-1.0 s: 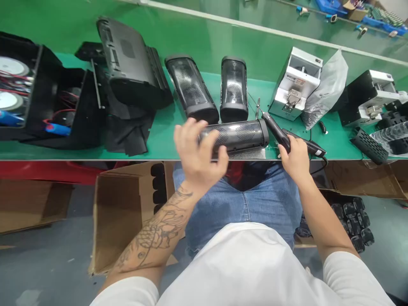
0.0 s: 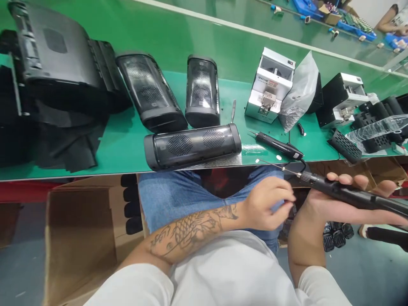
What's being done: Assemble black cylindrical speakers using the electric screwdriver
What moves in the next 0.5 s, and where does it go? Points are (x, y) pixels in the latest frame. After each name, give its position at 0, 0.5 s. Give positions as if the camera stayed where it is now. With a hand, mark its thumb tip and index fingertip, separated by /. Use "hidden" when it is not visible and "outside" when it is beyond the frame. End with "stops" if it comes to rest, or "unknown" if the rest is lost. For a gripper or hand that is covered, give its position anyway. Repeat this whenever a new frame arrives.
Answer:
black electric screwdriver with long bit: (347, 192) (321, 179)
left hand: (293, 202)/(298, 198) (268, 173)/(273, 168)
right hand: (407, 211)/(381, 174) (367, 191)/(347, 166)

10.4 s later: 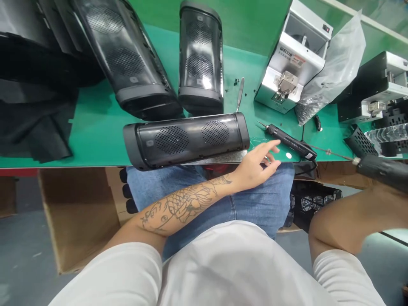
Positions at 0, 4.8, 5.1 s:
black and white screw feeder: (376, 88) (376, 88) (369, 95)
left hand: (277, 163)/(281, 144) (339, 142)/(351, 128) (384, 98)/(377, 95)

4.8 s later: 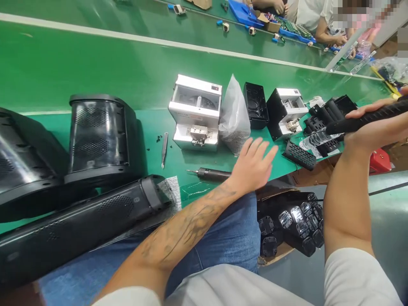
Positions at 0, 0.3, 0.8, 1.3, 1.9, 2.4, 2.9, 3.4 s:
black electric screwdriver with long bit: hidden outside (306, 171) (305, 165) (312, 172) (369, 202) (372, 143) (351, 124)
black and white screw feeder: (286, 113) (286, 113) (282, 118) (281, 130) (280, 138) (278, 138) (279, 133) (279, 133)
left hand: (268, 162)/(274, 147) (295, 114)/(292, 111) (278, 117)/(281, 114) (275, 128)/(276, 128) (291, 144)/(297, 119) (291, 145)/(298, 118) (226, 214)/(236, 212) (190, 232)/(198, 233)

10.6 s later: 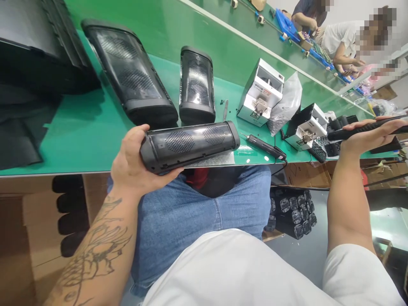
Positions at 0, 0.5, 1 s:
right hand: outside/(380, 121) outside/(392, 118) unknown

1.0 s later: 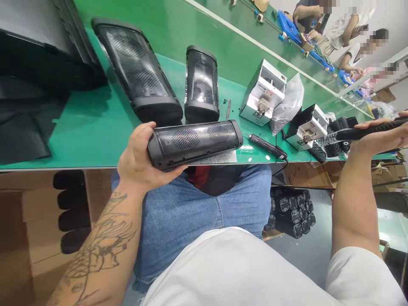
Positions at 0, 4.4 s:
black cylindrical speaker: (196, 143) (200, 156)
left hand: (188, 169)/(149, 130) (218, 172)/(238, 156)

